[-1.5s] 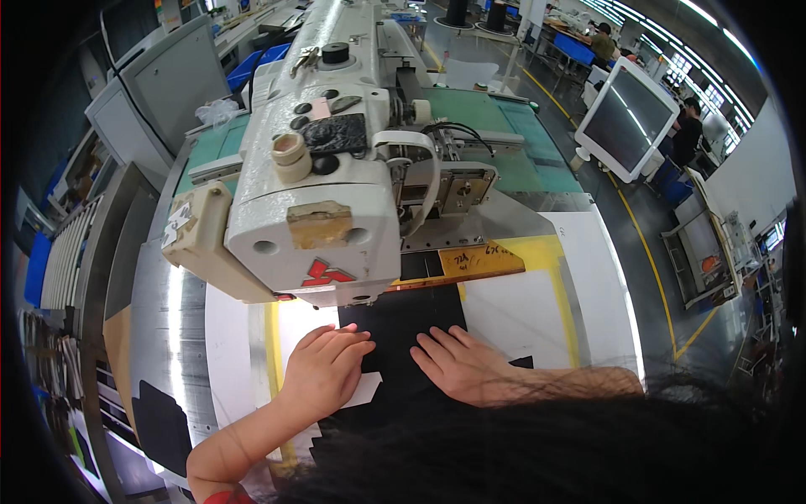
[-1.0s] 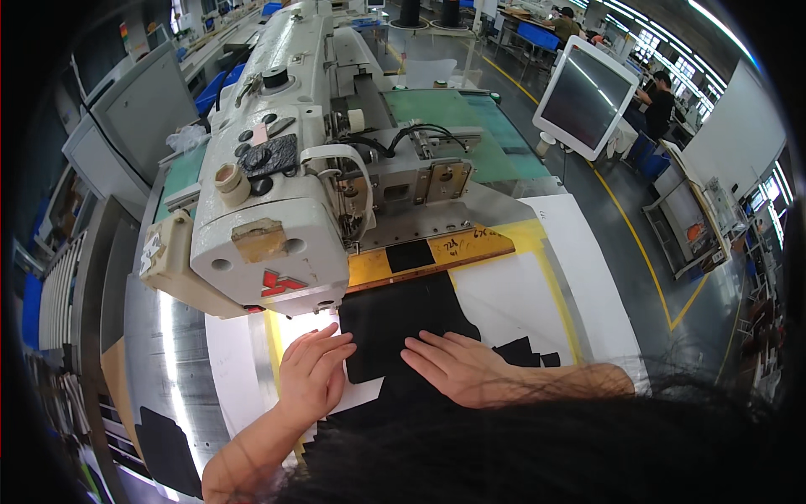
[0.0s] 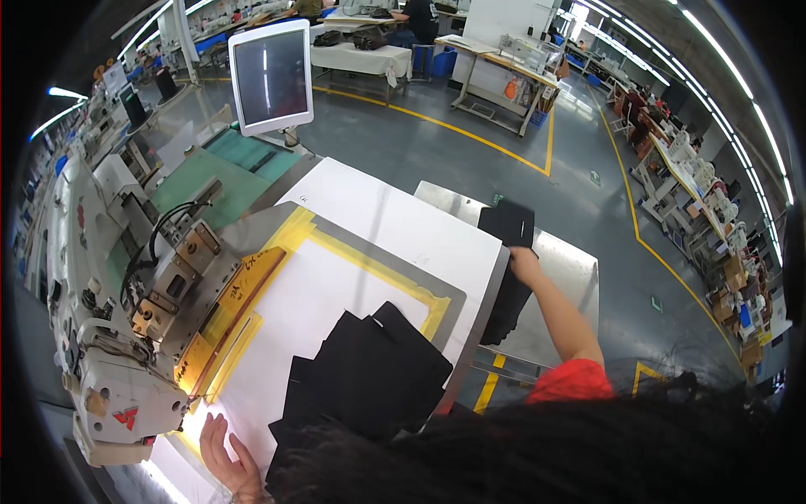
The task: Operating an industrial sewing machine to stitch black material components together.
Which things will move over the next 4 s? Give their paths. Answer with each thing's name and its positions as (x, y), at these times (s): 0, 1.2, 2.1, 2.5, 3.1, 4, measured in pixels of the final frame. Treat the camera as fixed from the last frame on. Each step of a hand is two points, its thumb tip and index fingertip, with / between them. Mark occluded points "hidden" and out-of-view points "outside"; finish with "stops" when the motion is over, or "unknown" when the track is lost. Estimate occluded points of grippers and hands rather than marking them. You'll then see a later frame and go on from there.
small rounded black fabric piece: hidden outside (224, 503) (206, 474) (205, 373) (208, 354)
left hand: (230, 437)/(222, 420) outside (208, 458)/(191, 452) (198, 428)/(188, 426) (267, 414)/(246, 391) (272, 398)/(232, 371)
right hand: (511, 258)/(505, 251) (268, 389)/(266, 391) (273, 395)/(263, 398) (243, 432)/(228, 437) (268, 324)/(250, 321) (283, 370)/(253, 337)

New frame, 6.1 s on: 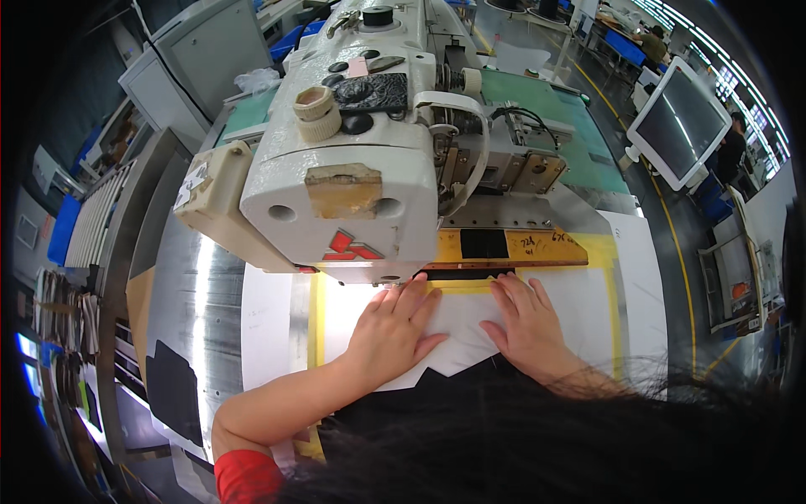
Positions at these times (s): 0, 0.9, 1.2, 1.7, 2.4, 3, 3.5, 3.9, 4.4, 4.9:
small rounded black fabric piece: (469, 268) (463, 269) (464, 269) (466, 269) (470, 268) (465, 269) (478, 248) stops
black fabric panel: hidden hidden hidden hidden hidden hidden (455, 390) (458, 393) (463, 359) (454, 321)
left hand: (442, 334)/(432, 290) (432, 336)/(423, 291) (438, 338)/(427, 292) (441, 336)/(427, 292) (441, 336)/(428, 292) (440, 337)/(427, 292) (429, 341)/(424, 308) (424, 408)/(422, 384) (439, 352)/(429, 341) (410, 333)/(404, 309)
right hand: (483, 324)/(496, 284) (483, 324)/(495, 284) (482, 325)/(489, 284) (485, 324)/(494, 285) (488, 324)/(494, 284) (485, 323)/(494, 284) (499, 343)/(499, 309) (495, 405)/(490, 383) (456, 344)/(456, 324) (434, 285)/(443, 278)

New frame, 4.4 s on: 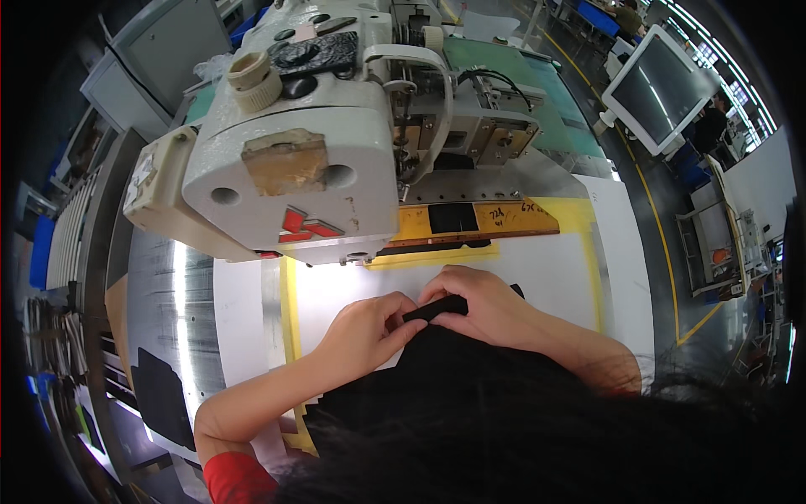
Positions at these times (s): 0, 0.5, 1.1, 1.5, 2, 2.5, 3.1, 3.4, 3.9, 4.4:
black fabric panel: (443, 334) (430, 294) (435, 293) (436, 291) (434, 286) (429, 290) (426, 292) (423, 295) (432, 293) (437, 292)
left hand: (418, 328)/(407, 317) (386, 311)/(378, 286) (403, 312)/(394, 271) (403, 314)/(394, 270) (400, 312)/(391, 267) (401, 313)/(391, 267) (400, 314)/(390, 266) (398, 314)/(388, 264) (405, 317)/(391, 267) (422, 310)/(421, 262)
right hand: (434, 319)/(433, 298) (407, 259)/(416, 251) (403, 254)/(415, 238) (439, 251)/(447, 238) (470, 246)/(481, 236) (424, 299)/(417, 267) (445, 298)/(446, 257) (445, 296)/(446, 255) (451, 294)/(448, 255) (454, 291)/(442, 253)

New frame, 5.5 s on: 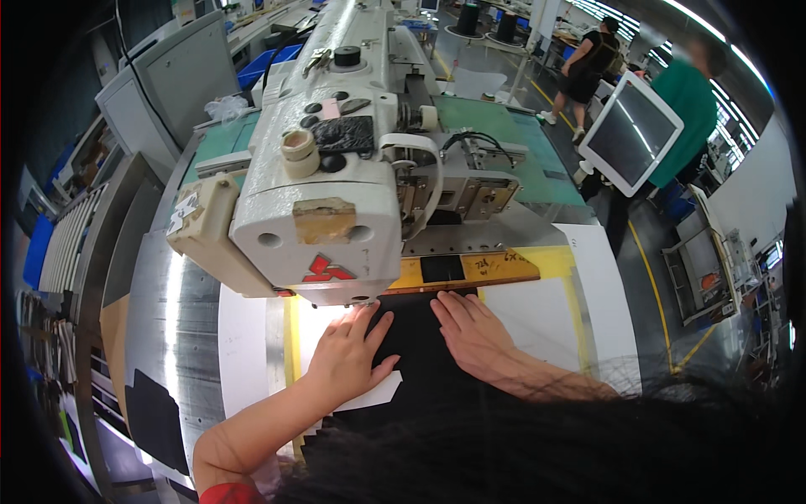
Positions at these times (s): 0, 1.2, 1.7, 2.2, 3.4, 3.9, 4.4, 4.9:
left hand: (395, 359)/(390, 314) (391, 359)/(385, 315) (393, 355)/(385, 314) (389, 353)/(380, 316) (460, 349)/(458, 311) stops
right hand: (444, 331)/(439, 299) (439, 332)/(435, 300) (442, 334)/(434, 303) (451, 335)/(440, 314) (467, 336)/(464, 305) stops

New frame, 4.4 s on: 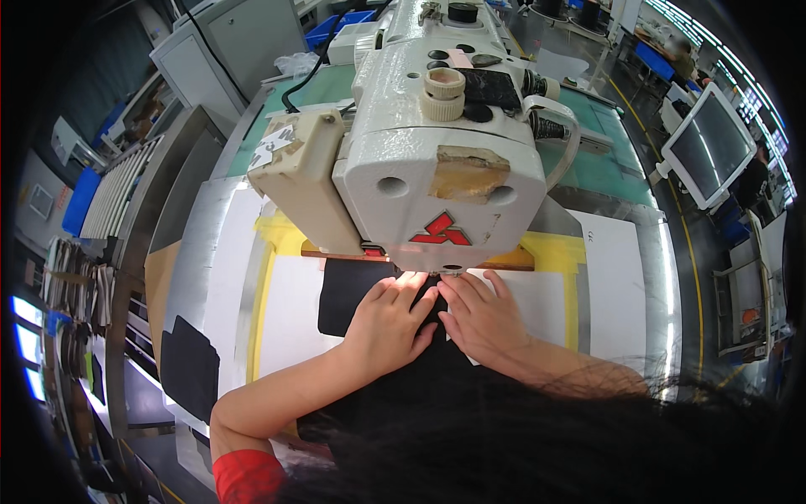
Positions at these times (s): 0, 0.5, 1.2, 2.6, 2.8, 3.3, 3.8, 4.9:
black fabric panel: (384, 309) (383, 307) (391, 301) (680, 430) (611, 452) (596, 463) hidden hidden
fanned pile of black fabric pieces: (409, 397) (409, 397) (409, 397) (409, 397) (409, 397) (409, 397) (484, 384) (466, 383)
left hand: (429, 325)/(436, 286) (427, 324)/(431, 288) (346, 317)/(356, 299) (310, 294)/(318, 289) (309, 297)/(321, 287) (316, 296)/(327, 291) (313, 296)/(323, 295) (321, 306)/(329, 303)
right hand: (443, 316)/(445, 284) (443, 319)/(445, 287) (420, 346)/(408, 317) (696, 442)/(710, 424) (605, 457)/(613, 442) (657, 448)/(660, 443) (580, 406)/(607, 365) (534, 398)/(547, 376)

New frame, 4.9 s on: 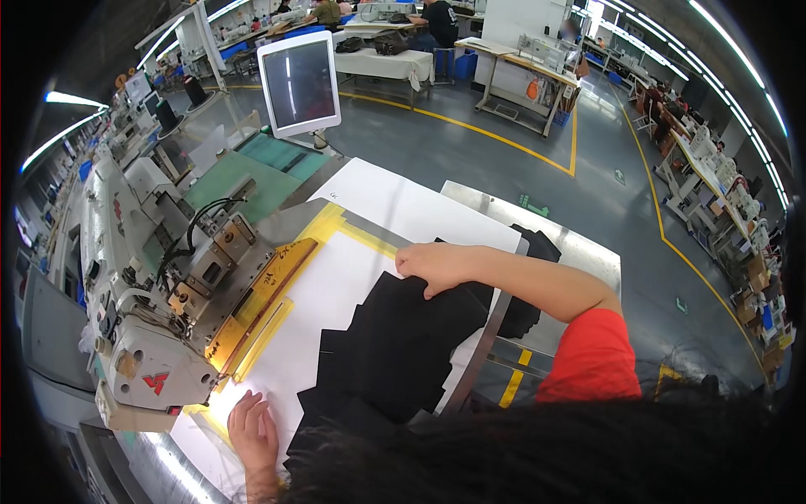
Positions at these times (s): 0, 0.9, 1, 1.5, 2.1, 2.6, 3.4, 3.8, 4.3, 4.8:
fanned pile of black fabric pieces: (388, 348) (372, 353) (378, 352) (332, 367) (382, 347) (382, 347) (382, 347) (382, 347) hidden hidden
bundle of stitched black fabric panels: (529, 271) (529, 271) (529, 271) (529, 271) (529, 271) (514, 276) (525, 213) (382, 362) (358, 354) (360, 346)
left hand: (265, 415)/(264, 407) (259, 397)/(258, 395) (267, 386)/(265, 384) (278, 362)/(278, 357) (282, 368)/(283, 360) (279, 380)/(279, 370) (346, 393)/(332, 354) (324, 356)/(332, 337) (296, 350)/(300, 326) (282, 343)/(279, 321)
right hand: (419, 298)/(404, 280) (396, 382)/(380, 364) (423, 380)/(418, 371) (373, 410)/(372, 399) (530, 272)/(536, 268) (520, 280)/(535, 274) (530, 226)/(542, 191) (431, 315)/(421, 263) (423, 322)/(399, 279) (413, 348)/(402, 348)

